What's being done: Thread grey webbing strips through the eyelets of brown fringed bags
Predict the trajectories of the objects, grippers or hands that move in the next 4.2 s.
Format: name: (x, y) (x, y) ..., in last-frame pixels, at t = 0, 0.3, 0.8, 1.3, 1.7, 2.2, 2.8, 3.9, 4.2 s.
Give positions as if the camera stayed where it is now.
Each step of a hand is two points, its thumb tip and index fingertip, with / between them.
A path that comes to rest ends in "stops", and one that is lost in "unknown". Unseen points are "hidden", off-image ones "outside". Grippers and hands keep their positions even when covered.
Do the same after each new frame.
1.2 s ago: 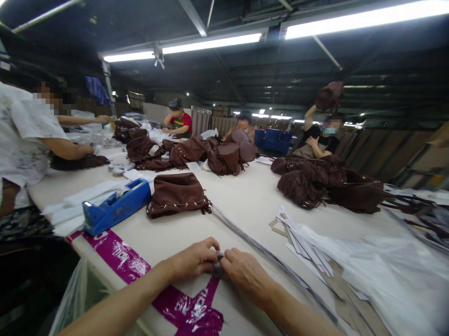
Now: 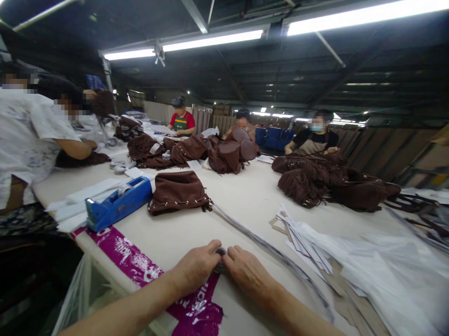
grey webbing strap: (221, 257) (224, 262) (223, 259) (223, 258) (225, 263) (225, 266) (231, 274) (231, 263) (231, 277)
left hand: (215, 266)/(221, 269) (220, 274)/(224, 277) (219, 274)/(225, 275) (218, 276)/(228, 269) (218, 274)/(223, 280) (219, 277)/(227, 283) (228, 290)/(234, 289) (224, 279)/(229, 285) (224, 295)/(230, 301)
right hand: (229, 265)/(227, 268) (230, 274)/(227, 273) (234, 277)/(229, 278) (232, 275)/(228, 279) (234, 269)/(232, 273) (235, 271)/(234, 275) (244, 289)/(234, 286) (238, 273)/(236, 278) (238, 297)/(236, 294)

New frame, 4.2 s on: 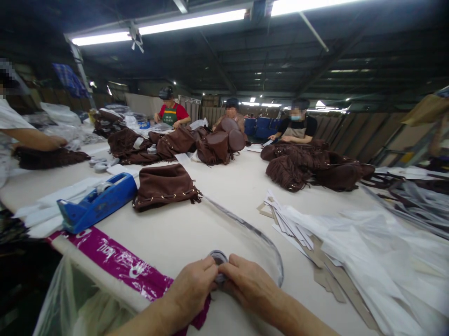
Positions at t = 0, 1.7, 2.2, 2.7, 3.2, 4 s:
grey webbing strap: (219, 263) (221, 263) (219, 258) (217, 253) (215, 259) (212, 266)
right hand: (226, 280)/(223, 278) (230, 268)/(231, 270) unknown

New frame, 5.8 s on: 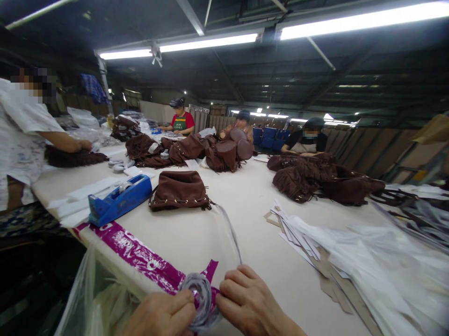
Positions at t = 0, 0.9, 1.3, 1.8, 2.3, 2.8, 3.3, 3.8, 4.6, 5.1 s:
grey webbing strap: (197, 298) (216, 294) (220, 290) (214, 278) (215, 266) (218, 267) (217, 252) (215, 252) (213, 236) (217, 229)
left hand: (180, 328)/(190, 328) (209, 317)/(208, 314) (205, 306)/(212, 311) (202, 290)/(204, 297) unknown
right hand: (216, 303)/(224, 311) (214, 315)/(219, 304) (235, 294)/(226, 286) (231, 282)/(222, 282) (224, 277)/(221, 280) (232, 272)/(223, 268) (225, 266)/(222, 265) (227, 253)/(218, 250) (224, 238)/(218, 236) (225, 234)/(219, 233)

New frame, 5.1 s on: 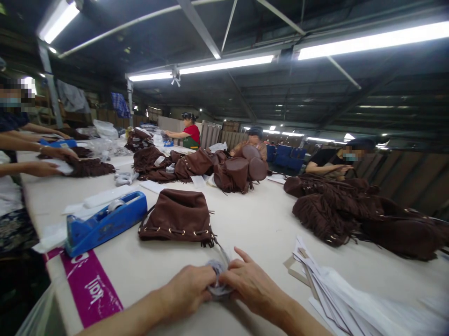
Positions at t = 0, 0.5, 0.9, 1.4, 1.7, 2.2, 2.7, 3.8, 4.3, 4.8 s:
grey webbing strap: (218, 279) (214, 269) (222, 257) (226, 256) (228, 246) (226, 252) (221, 257) (216, 254) (213, 246) (216, 246)
cardboard paper strip: hidden hidden hidden hidden hidden hidden hidden (228, 279) (201, 241) (207, 238)
left hand: (208, 298)/(215, 295) (209, 290)/(217, 283) (221, 274)/(220, 276) (233, 275)/(226, 275) (237, 271)/(227, 265) (228, 255)/(224, 267) (219, 250)/(221, 268) (220, 260)/(216, 263) (214, 252)/(203, 237) (212, 253)/(213, 257)
right hand: (229, 290)/(220, 287) (226, 274)/(222, 279) (229, 262)/(225, 250) (231, 254)/(230, 262) (224, 251)/(230, 263) outside unknown

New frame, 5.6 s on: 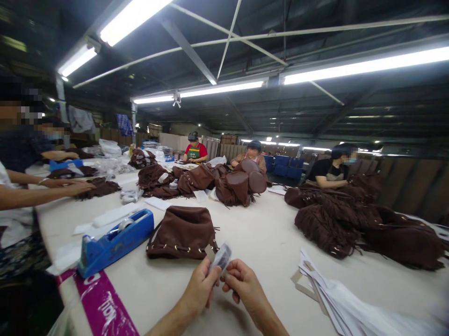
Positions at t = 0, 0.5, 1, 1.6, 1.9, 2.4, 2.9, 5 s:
grey webbing strap: (221, 260) (222, 259) (219, 271) (221, 283) (221, 283) (218, 284) (222, 283) hidden
cardboard paper strip: (210, 254) (212, 255) (223, 263) (221, 272) (220, 275) (219, 278) (223, 277) hidden
left hand: (222, 264)/(220, 266) (221, 263)/(221, 266) (223, 281)/(230, 278) (218, 283)/(226, 289) (217, 282)/(228, 284) (218, 279)/(223, 289) (218, 283)/(225, 288) unknown
right hand: (221, 272)/(227, 273) (226, 280)/(222, 277) (225, 276)/(223, 284) (223, 276)/(220, 257) (223, 272)/(219, 277) (223, 273)/(217, 281) (225, 276)/(222, 283) unknown

